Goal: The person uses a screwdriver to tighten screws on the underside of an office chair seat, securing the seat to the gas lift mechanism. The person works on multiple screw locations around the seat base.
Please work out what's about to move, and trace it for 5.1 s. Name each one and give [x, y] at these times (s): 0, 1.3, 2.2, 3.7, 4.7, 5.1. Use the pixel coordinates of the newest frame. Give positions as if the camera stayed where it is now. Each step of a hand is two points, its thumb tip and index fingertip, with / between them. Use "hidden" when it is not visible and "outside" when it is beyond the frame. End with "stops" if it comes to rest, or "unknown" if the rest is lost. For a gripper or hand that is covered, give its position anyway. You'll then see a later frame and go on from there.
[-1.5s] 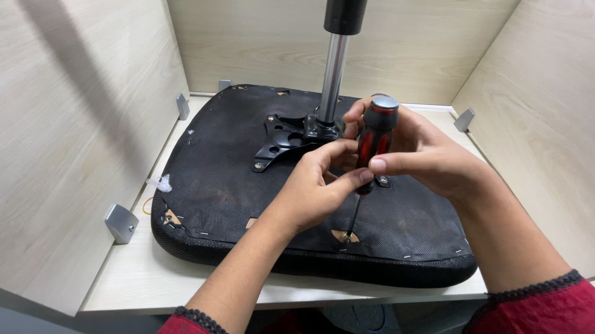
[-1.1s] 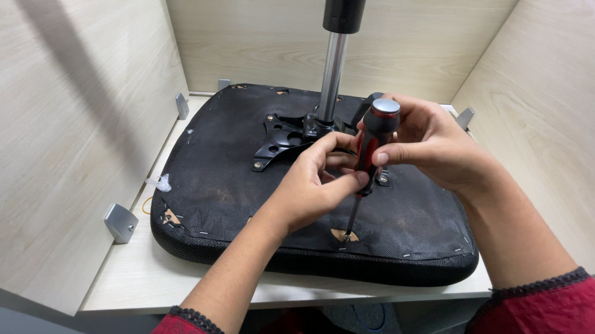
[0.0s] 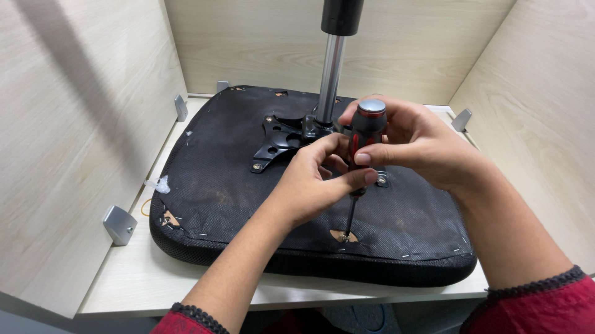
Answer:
left hand: [376, 179]/[366, 160] [375, 178]/[367, 155] [375, 187]/[363, 159] [371, 177]/[369, 161] [368, 176]/[371, 146] [380, 188]/[372, 166]
right hand: [364, 157]/[350, 124] [358, 165]/[349, 137] [375, 163]/[345, 126] [380, 160]/[354, 118] [375, 155]/[347, 123] [358, 175]/[358, 135]

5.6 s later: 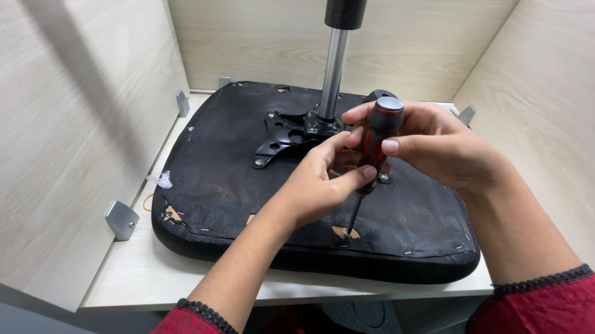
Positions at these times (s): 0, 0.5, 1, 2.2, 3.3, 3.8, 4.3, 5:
left hand: [376, 171]/[378, 144] [377, 177]/[373, 142] [388, 181]/[377, 155] [388, 189]/[377, 170] [383, 183]/[365, 158] [368, 169]/[371, 145] [381, 187]/[374, 164] [383, 184]/[376, 165]
right hand: [387, 149]/[356, 120] [389, 151]/[362, 117] [366, 164]/[360, 129] [369, 169]/[369, 131] [368, 172]/[368, 134] [385, 144]/[352, 115] [368, 170]/[365, 134] [375, 161]/[365, 115]

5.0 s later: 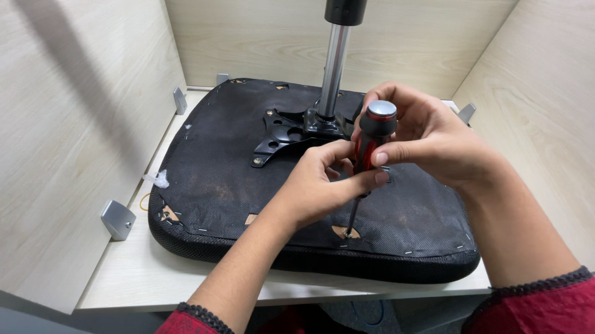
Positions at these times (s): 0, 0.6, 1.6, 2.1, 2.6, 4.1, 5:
left hand: [383, 182]/[376, 163] [375, 169]/[375, 147] [372, 175]/[371, 161] [381, 178]/[376, 153] [373, 179]/[371, 159] [378, 179]/[366, 159] [384, 190]/[379, 167]
right hand: [375, 159]/[365, 112] [381, 149]/[354, 118] [382, 148]/[364, 111] [365, 160]/[359, 115] [380, 147]/[359, 118] [382, 144]/[356, 109] [380, 155]/[359, 121]

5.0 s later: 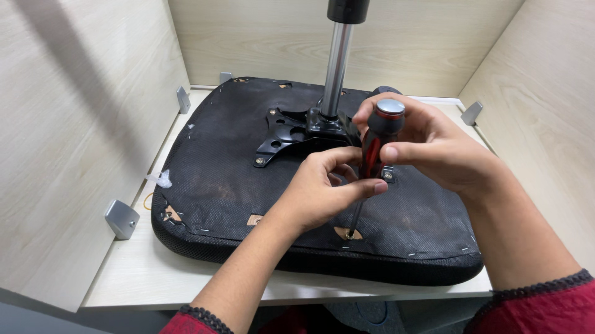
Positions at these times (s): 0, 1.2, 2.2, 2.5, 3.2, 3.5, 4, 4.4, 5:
left hand: [387, 190]/[382, 167] [385, 187]/[374, 158] [381, 183]/[373, 159] [373, 175]/[376, 162] [379, 188]/[378, 170] [372, 180]/[376, 171] [384, 194]/[372, 174] [385, 187]/[375, 158] [385, 197]/[376, 172]
right hand: [383, 155]/[362, 120] [403, 149]/[361, 108] [380, 163]/[365, 118] [389, 146]/[363, 114] [376, 166]/[359, 124] [384, 148]/[359, 121] [374, 162]/[377, 123] [380, 154]/[368, 119] [386, 164]/[377, 123]

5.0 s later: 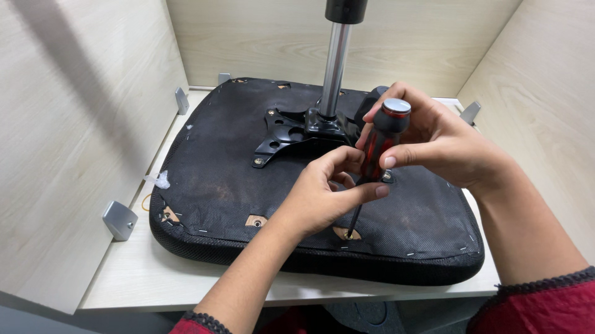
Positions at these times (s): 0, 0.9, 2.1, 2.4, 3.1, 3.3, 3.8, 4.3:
left hand: [383, 195]/[374, 170] [384, 198]/[373, 172] [386, 188]/[369, 171] [382, 188]/[369, 166] [379, 188]/[374, 165] [383, 189]/[379, 165] [380, 190]/[371, 157] [382, 197]/[374, 170]
right hand: [384, 162]/[374, 122] [386, 155]/[381, 113] [370, 159]/[378, 124] [382, 141]/[354, 115] [376, 158]/[387, 126] [370, 155]/[394, 125] [382, 146]/[366, 111] [384, 153]/[379, 123]

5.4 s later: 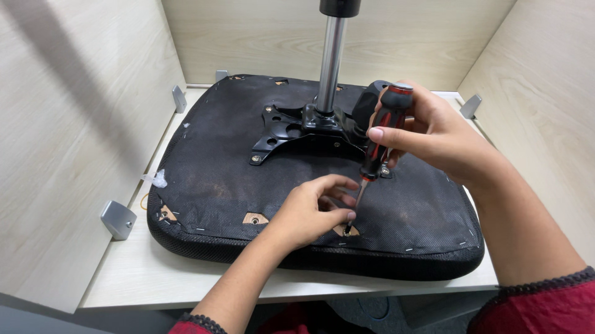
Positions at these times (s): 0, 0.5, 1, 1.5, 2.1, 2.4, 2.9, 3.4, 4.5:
red and black screwdriver: [376, 156] [381, 159] [403, 149] [395, 159] [402, 161] [400, 155] [394, 145] [392, 145] [391, 138]
small metal screw: hidden hidden hidden [458, 130] [458, 130] [458, 130] hidden hidden [436, 130]
left hand: [353, 215]/[358, 186] [346, 238]/[341, 229] [343, 238]/[330, 232] [364, 191]/[356, 190] [411, 166]/[401, 166] [407, 161]/[400, 160] [400, 148]/[393, 147] [399, 149]/[393, 149] [399, 142]/[393, 130]
right hand: [374, 134]/[378, 116] [385, 132]/[389, 114] [438, 105]/[426, 124] [421, 124]/[415, 143] [420, 127]/[404, 141] [431, 126]/[415, 141] [448, 132]/[442, 133] [440, 154]/[441, 138] [440, 132]/[432, 129]

